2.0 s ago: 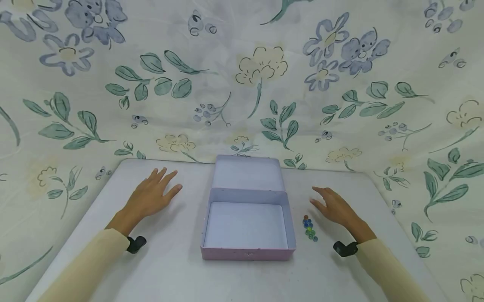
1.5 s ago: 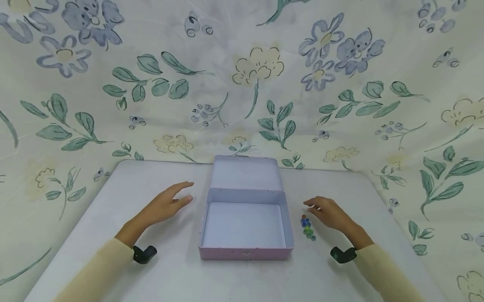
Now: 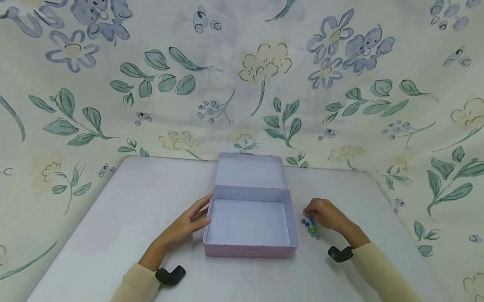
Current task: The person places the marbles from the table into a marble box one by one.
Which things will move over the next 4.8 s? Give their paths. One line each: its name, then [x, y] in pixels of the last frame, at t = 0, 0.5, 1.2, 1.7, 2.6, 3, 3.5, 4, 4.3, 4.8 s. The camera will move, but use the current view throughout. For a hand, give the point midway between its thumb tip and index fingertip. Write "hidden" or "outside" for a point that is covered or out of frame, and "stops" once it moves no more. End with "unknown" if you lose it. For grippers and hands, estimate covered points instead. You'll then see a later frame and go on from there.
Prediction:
reddish-brown marble: [306, 206] [304, 201] [268, 195] [245, 199] [233, 218] [235, 218] [235, 219] [247, 224] stops
right hand: [293, 213] [290, 201] [256, 195] [234, 200] [223, 216] [223, 217] [223, 218] [227, 205] [237, 198] [269, 191]

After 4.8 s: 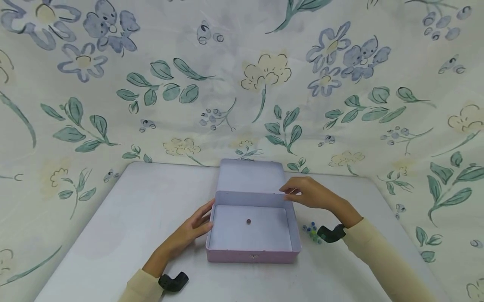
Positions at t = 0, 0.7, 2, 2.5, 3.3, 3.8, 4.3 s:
blue marble: [312, 224] [312, 224] [311, 224] [311, 224] [314, 217] [310, 210] [301, 203]
right hand: [270, 195] [297, 214] [297, 223] [297, 223] [301, 218] [299, 211] [288, 205]

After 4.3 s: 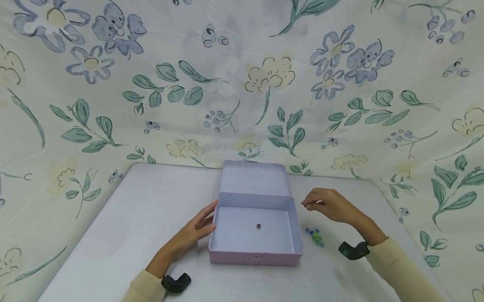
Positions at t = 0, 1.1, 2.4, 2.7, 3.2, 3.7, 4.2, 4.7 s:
blue marble: [305, 205] [273, 199] [247, 215] [246, 219] [245, 225] stops
right hand: [291, 206] [261, 201] [235, 216] [234, 219] [232, 224] stops

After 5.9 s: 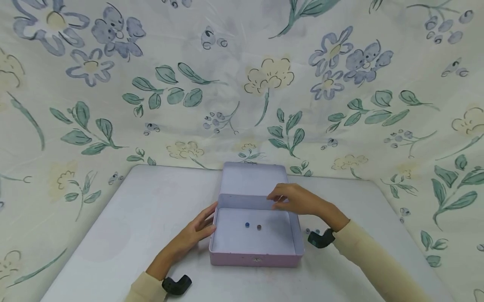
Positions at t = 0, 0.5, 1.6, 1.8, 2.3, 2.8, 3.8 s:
blue marble: [318, 231] [318, 231] [318, 231] [317, 231] [316, 230] [316, 231] [314, 214]
right hand: [258, 205] [287, 202] [305, 227] [303, 230] [303, 231] [304, 230] [301, 214]

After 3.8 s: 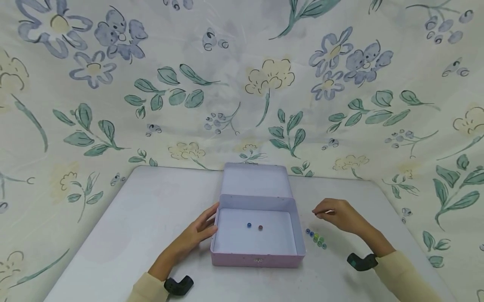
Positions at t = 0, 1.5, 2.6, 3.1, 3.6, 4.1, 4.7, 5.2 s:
blue marble: [315, 214] [270, 204] [254, 218] stops
right hand: [302, 214] [259, 205] [242, 219] [242, 220] [242, 222] [240, 220] [247, 212] [275, 203]

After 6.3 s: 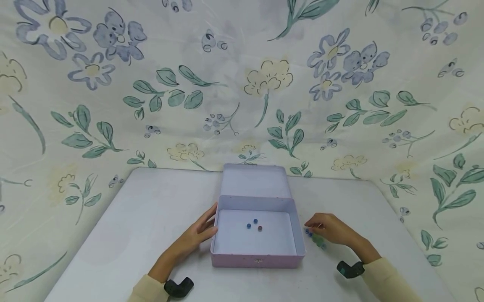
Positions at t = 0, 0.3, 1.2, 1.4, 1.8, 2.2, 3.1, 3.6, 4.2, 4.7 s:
blue marble: [307, 231] [306, 231] [305, 231] [305, 231] [305, 219] [305, 214] [291, 208] [268, 205] [251, 211] [251, 218]
right hand: [295, 227] [294, 229] [292, 231] [292, 230] [293, 220] [293, 215] [277, 209] [256, 207] [239, 212] [238, 219]

